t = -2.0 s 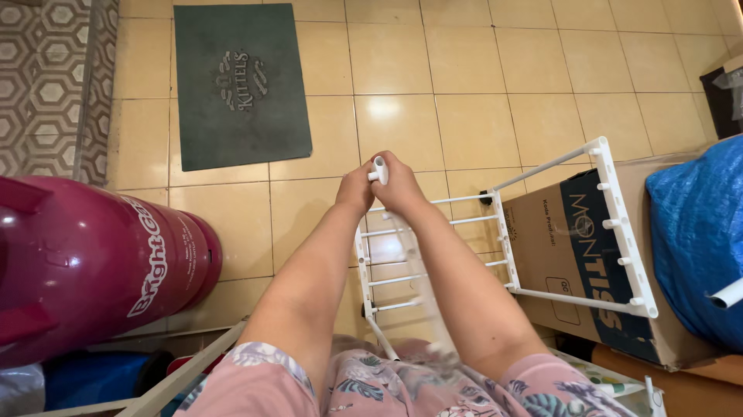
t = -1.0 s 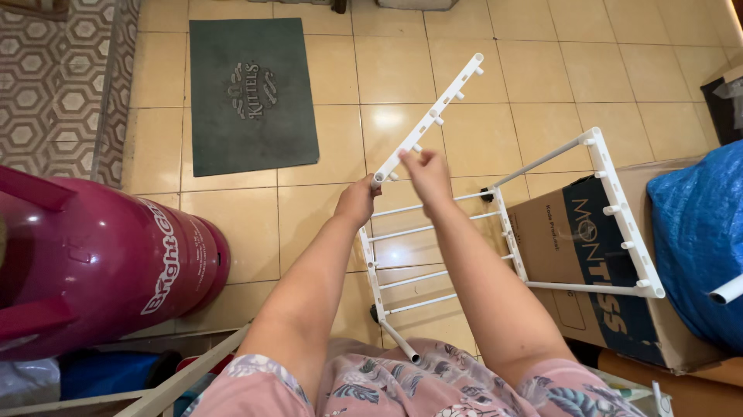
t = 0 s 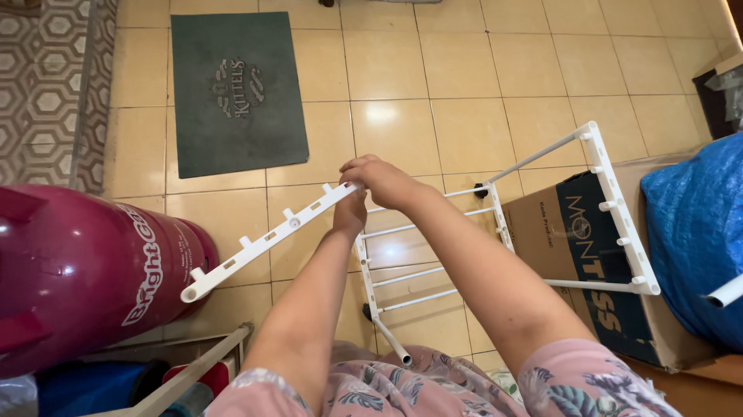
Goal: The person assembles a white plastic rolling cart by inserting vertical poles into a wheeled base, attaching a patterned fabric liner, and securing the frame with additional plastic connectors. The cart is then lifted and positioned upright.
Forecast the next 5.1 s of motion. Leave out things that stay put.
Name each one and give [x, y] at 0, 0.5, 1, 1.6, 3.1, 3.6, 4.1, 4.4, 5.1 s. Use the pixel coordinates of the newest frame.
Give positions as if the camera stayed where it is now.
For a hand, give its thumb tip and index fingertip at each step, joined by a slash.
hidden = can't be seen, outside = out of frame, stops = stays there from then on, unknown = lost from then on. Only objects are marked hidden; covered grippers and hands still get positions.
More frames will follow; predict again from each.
white plastic connector bar: [279, 234] [286, 234] [323, 248] [423, 209] [405, 233] [412, 254] [415, 249] [412, 230] [399, 233]
white wheeled cart frame: [439, 249] [445, 249] [442, 246] [438, 246] [460, 283] [460, 283] [447, 271] [444, 271] [440, 271]
left hand: [365, 189]/[366, 181] [383, 179]/[379, 196] [349, 168]/[369, 168] [369, 187]/[365, 162] [390, 194]/[388, 187] [386, 279]/[393, 239] [405, 358]/[411, 351] [407, 346]/[416, 337] [415, 347]/[422, 340]
right hand: [381, 190]/[342, 187] [354, 158]/[392, 156] [357, 176]/[370, 167] [457, 96]/[462, 82] [420, 286]/[413, 271] [423, 277]/[410, 267] [424, 282]/[414, 269] [420, 283]/[414, 262] [408, 285]/[404, 266]

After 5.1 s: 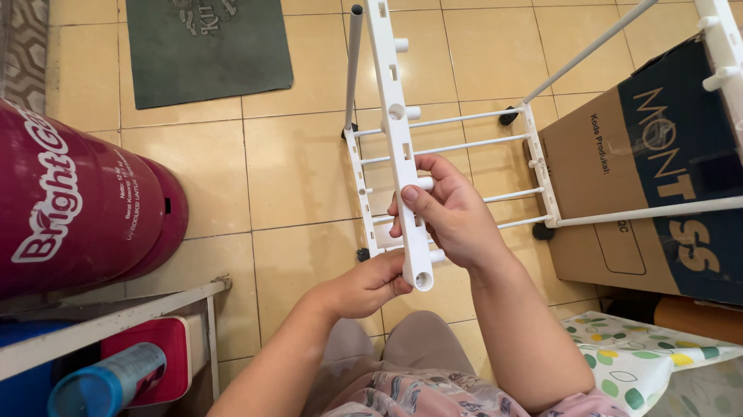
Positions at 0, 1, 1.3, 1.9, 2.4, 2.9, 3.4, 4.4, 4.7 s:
white plastic connector bar: [396, 112] [385, 146] [386, 145] [383, 145] [378, 134] [396, 137] [397, 128] [401, 135] [416, 135]
white wheeled cart frame: [455, 180] [455, 183] [461, 177] [458, 174] [469, 155] [451, 145] [449, 139] [446, 141] [439, 143]
left hand: [415, 281]/[425, 275] [398, 301]/[406, 293] [400, 303]/[405, 297] [401, 310]/[412, 280] [347, 74]/[336, 7] [354, 32]/[360, 23] [357, 24]/[368, 16] [351, 35]/[365, 25] [361, 34]/[367, 28]
right hand: [407, 187]/[403, 167] [382, 227]/[389, 196] [386, 229]/[390, 199] [377, 225]/[381, 194] [411, 84]/[403, 100] [375, 54]/[404, 1] [372, 39]/outside [364, 15]/outside [381, 12]/outside

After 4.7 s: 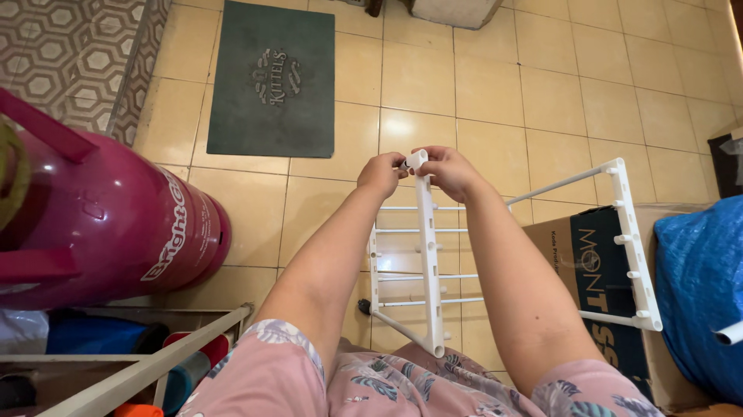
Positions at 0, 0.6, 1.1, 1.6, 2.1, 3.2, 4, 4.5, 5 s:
white plastic connector bar: [430, 246] [424, 248] [420, 251] [412, 251] [401, 248] [396, 239] [397, 230] [398, 217] [385, 164]
white wheeled cart frame: [445, 255] [442, 254] [447, 255] [450, 258] [458, 260] [462, 265] [470, 254] [473, 255] [460, 239]
left hand: [402, 172]/[406, 168] [398, 170]/[406, 168] [397, 175]/[403, 167] [390, 188]/[376, 165] [411, 225]/[391, 189] [409, 218]/[383, 181] [418, 253]/[413, 212] [409, 240]/[418, 204] [402, 189]/[391, 147]
right hand: [419, 170]/[412, 154] [413, 174]/[412, 157] [404, 175]/[416, 168] [396, 171]/[406, 160] [406, 271]/[425, 237] [398, 285]/[404, 251] [393, 324]/[391, 308] [568, 277]/[618, 266] [589, 303]/[595, 305]

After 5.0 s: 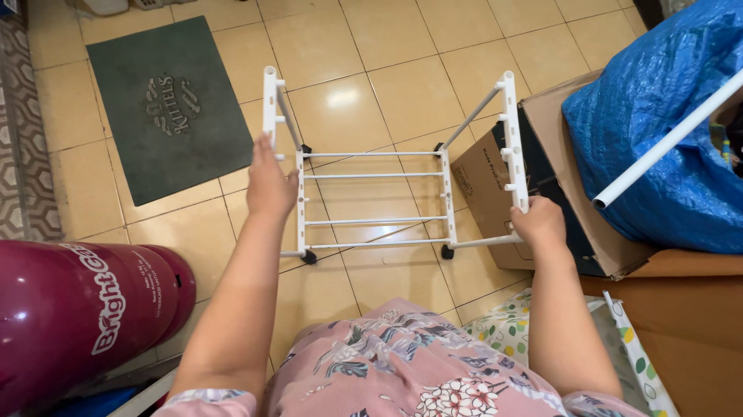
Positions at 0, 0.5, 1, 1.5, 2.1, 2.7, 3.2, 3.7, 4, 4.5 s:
white plastic connector bar: [268, 160] [261, 157] [259, 151] [257, 147] [245, 146] [245, 146] [245, 146] [235, 136] stops
white wheeled cart frame: [375, 199] [366, 199] [367, 195] [366, 192] [370, 192] [386, 184] [384, 183] [379, 195] [374, 201] [374, 199]
left hand: [293, 177]/[264, 142] [273, 167]/[270, 173] [279, 154]/[244, 130] [277, 155]/[250, 123] [468, 204]/[450, 189] [507, 211]/[508, 227] [504, 202]/[491, 210] [488, 216]/[484, 221] [483, 191]/[456, 183] [491, 128]/[487, 131]
right hand: [513, 209]/[521, 207] [500, 185]/[492, 192] [505, 164]/[517, 155] [494, 159]/[512, 134] [521, 204]/[514, 207] [506, 224]/[497, 226] [516, 212]/[502, 218] [486, 238]/[477, 249] [516, 166]/[512, 160] [492, 120]/[486, 123]

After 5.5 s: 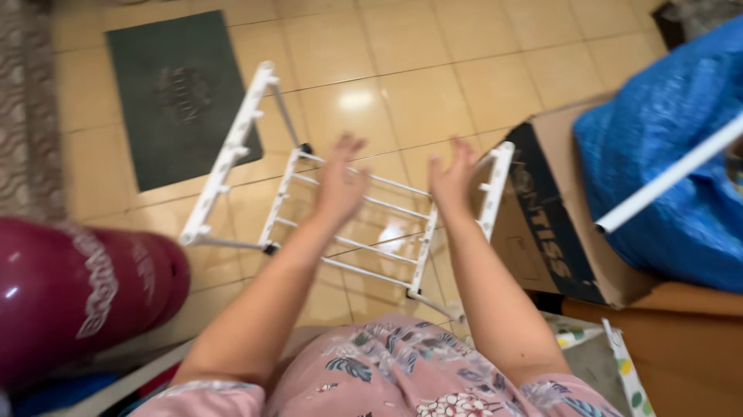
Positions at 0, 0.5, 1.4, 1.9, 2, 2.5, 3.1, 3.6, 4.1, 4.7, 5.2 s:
white plastic connector bar: [229, 153] [253, 167] [264, 190] [267, 194] [269, 195] [275, 200] [341, 255] [439, 224] [456, 218] [457, 227] [450, 229]
white wheeled cart frame: [352, 220] [343, 233] [338, 191] [342, 193] [342, 192] [346, 201] [343, 197] [340, 196] [374, 187] stops
left hand: [366, 170]/[359, 140] [219, 247]/[220, 261] [317, 244]/[323, 254] [327, 251]/[335, 256] [328, 252]/[335, 258] [298, 230]/[267, 217] [310, 268]/[306, 246] [415, 271]/[423, 231] [418, 286]/[426, 233] [405, 286]/[426, 236] [382, 293]/[387, 271]
right hand: [434, 157]/[454, 137] [222, 251]/[232, 234] [330, 260]/[321, 245] [328, 263]/[327, 267] [329, 263]/[327, 268] [331, 272]/[334, 271] [436, 262]/[425, 242] [461, 215]/[453, 208] [492, 185]/[496, 145] [515, 200]/[512, 166] [385, 284]/[380, 276]

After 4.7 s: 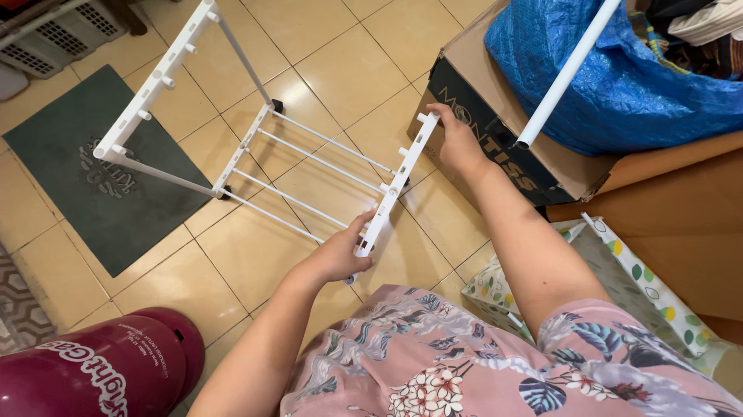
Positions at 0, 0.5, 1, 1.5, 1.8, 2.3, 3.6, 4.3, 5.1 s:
white plastic connector bar: [395, 189] [394, 193] [399, 193] [394, 189] [395, 180] [393, 184] [368, 182] stops
white wheeled cart frame: [304, 180] [306, 181] [304, 180] [303, 182] [301, 184] [300, 183] [335, 165] stops
leaf-patterned fabric liner: [604, 295] [604, 295] [604, 295] [604, 295] [604, 295] [604, 295] [650, 334] [586, 298] [535, 298]
left hand: [372, 265]/[374, 208] [353, 280]/[355, 256] [358, 284]/[363, 277] [399, 209]/[384, 168] [405, 168]/[419, 134] [403, 172]/[420, 137] [577, 302]/[584, 280] [518, 258]/[505, 246] [444, 309]/[469, 307]
right hand: [449, 139]/[432, 107] [352, 270]/[349, 263] [360, 273]/[355, 277] [448, 114]/[446, 114] [429, 98]/[422, 114] [432, 101]/[422, 115] [659, 414]/outside [599, 353]/[602, 357] [570, 299]/[578, 280]

